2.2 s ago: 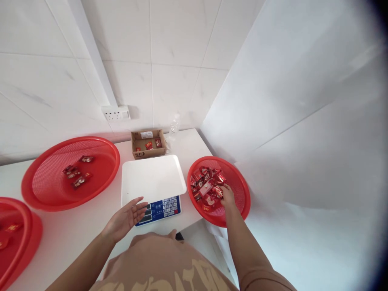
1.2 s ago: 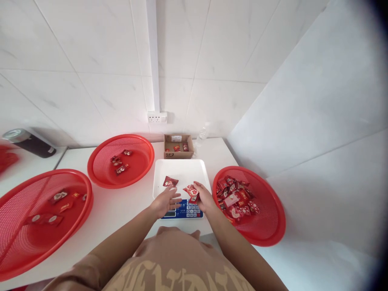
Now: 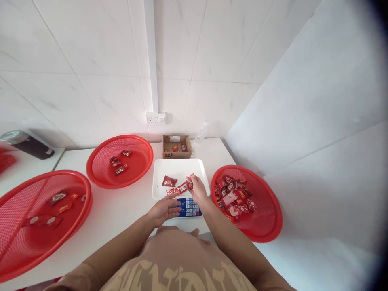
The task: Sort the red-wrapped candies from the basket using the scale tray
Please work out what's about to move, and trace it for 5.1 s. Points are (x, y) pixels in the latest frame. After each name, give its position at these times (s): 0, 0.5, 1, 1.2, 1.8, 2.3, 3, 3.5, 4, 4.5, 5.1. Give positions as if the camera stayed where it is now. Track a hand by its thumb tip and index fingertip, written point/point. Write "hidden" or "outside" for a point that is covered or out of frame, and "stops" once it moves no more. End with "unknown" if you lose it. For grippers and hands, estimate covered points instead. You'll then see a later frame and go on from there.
red candy packet with white label: (183, 188) (183, 188) (184, 187) (184, 187) (182, 184) hidden hidden (190, 187) (191, 184) (182, 189) (183, 190)
left hand: (179, 200)/(177, 195) (177, 201)/(176, 199) (171, 205)/(170, 204) (169, 205)/(169, 204) (168, 205)/(167, 205) (162, 208)/(162, 207) (163, 206)/(163, 206) (166, 207)/(166, 206) stops
right hand: (192, 174)/(191, 176) (192, 171)/(191, 173) (192, 189)/(190, 187) (191, 191)/(190, 185) (184, 189)/(179, 181) (179, 190)/(174, 181) (185, 193)/(185, 183) (190, 195)/(184, 190) (199, 186)/(193, 179) (186, 187)/(185, 183) (184, 188)/(182, 181)

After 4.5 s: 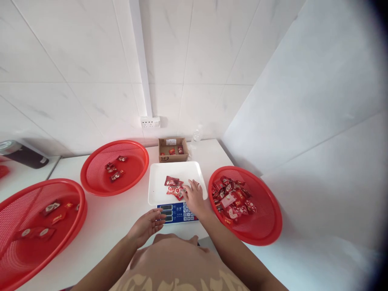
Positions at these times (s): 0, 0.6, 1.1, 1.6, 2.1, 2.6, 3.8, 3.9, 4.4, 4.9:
dark red candy packet with white emblem: hidden hidden hidden hidden (225, 196) (215, 190) (157, 209) (158, 212) (191, 200) (186, 188)
left hand: (161, 211)/(161, 210) (161, 210)/(162, 210) (159, 212)/(161, 210) (162, 209)/(162, 207) (163, 210)/(162, 210) (166, 213)/(167, 210) (165, 213)/(164, 207) (169, 215)/(167, 209) (171, 217)/(169, 212) (167, 219)/(165, 216)
right hand: (183, 191)/(181, 187) (181, 192)/(179, 185) (220, 203)/(224, 194) (225, 196)/(225, 189) (226, 199)/(225, 199) (213, 194)/(216, 195) (180, 187)/(176, 179) (175, 194)/(171, 187) (192, 197)/(193, 199) (189, 193)/(186, 185)

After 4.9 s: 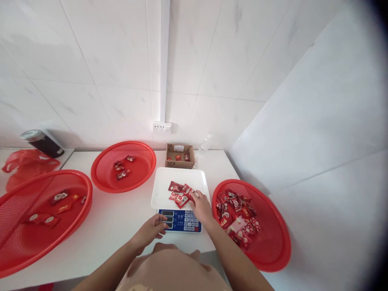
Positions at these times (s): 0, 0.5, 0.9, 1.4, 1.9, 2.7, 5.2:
small bright red candy: (195, 193) (194, 194) (193, 194) (197, 192) (208, 191) hidden hidden
left hand: (169, 224)/(167, 221) (167, 228)/(166, 224) (167, 228)/(166, 224) (168, 229)/(166, 225) (170, 229)/(168, 225) (135, 189)/(120, 174) (170, 196)/(169, 192)
right hand: (192, 201)/(190, 192) (190, 195)/(191, 191) (193, 193)/(195, 195) (196, 190)/(195, 191) (205, 190)/(204, 189) (215, 206)/(223, 196) (228, 200)/(227, 196)

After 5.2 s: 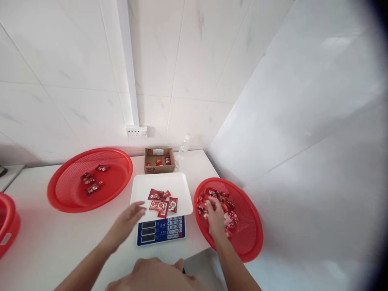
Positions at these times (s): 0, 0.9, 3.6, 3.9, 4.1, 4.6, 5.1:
dark red candy packet with picture: hidden (138, 228) (131, 226) (135, 224) (138, 228) (136, 236) (144, 253)
small orange-red candy: hidden hidden hidden hidden (210, 204) (185, 210) hidden
left hand: (146, 210)/(146, 204) (142, 215)/(145, 211) (138, 224)/(138, 211) (143, 223)/(143, 210) (145, 227)/(146, 214) (142, 239)/(143, 227) (153, 257)/(155, 246)
right hand: (207, 201)/(207, 197) (204, 202)/(206, 194) (203, 202)/(199, 199) (209, 202)/(206, 198) (214, 202)/(212, 198) (188, 207)/(189, 203) (156, 243)/(157, 247)

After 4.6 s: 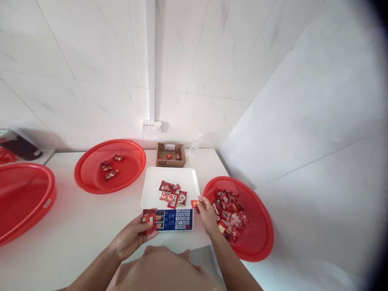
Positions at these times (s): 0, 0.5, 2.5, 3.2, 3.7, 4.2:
red plastic mesh basket with sticker: (21, 200) (21, 200) hidden (104, 181) (107, 174) (106, 174)
dark red candy packet with picture: (149, 220) (155, 241) (163, 227) (168, 226) (182, 218) (214, 210)
left hand: (155, 223)/(155, 213) (165, 239)/(166, 231) unknown
right hand: (197, 201)/(198, 198) (168, 228)/(167, 233) (168, 218)/(170, 216) (171, 216)/(173, 217) (183, 209)/(184, 211) (215, 207)/(218, 209)

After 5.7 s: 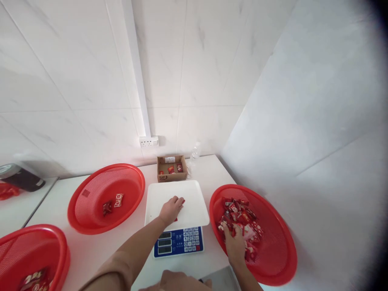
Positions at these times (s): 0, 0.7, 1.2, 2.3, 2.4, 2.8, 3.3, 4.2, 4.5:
dark red candy packet with white emblem: hidden (118, 203) (124, 196) stops
dark red candy packet with picture: (223, 227) (179, 213) (170, 208) stops
small orange-red candy: hidden hidden (188, 218) (186, 211) (183, 213) (180, 215) stops
left hand: (181, 206)/(183, 201) (116, 205)/(109, 198) (141, 232)/(141, 221) (153, 238)/(156, 227) (153, 238)/(156, 228) (152, 236)/(154, 226) (153, 233)/(155, 225) (160, 235)/(162, 227) (174, 241)/(176, 230)
right hand: (225, 222)/(228, 223) (177, 207)/(180, 209) (184, 208)/(184, 207) (181, 211)/(180, 202) (179, 215)/(176, 204) (216, 209)/(218, 199) (231, 211)/(243, 206) unknown

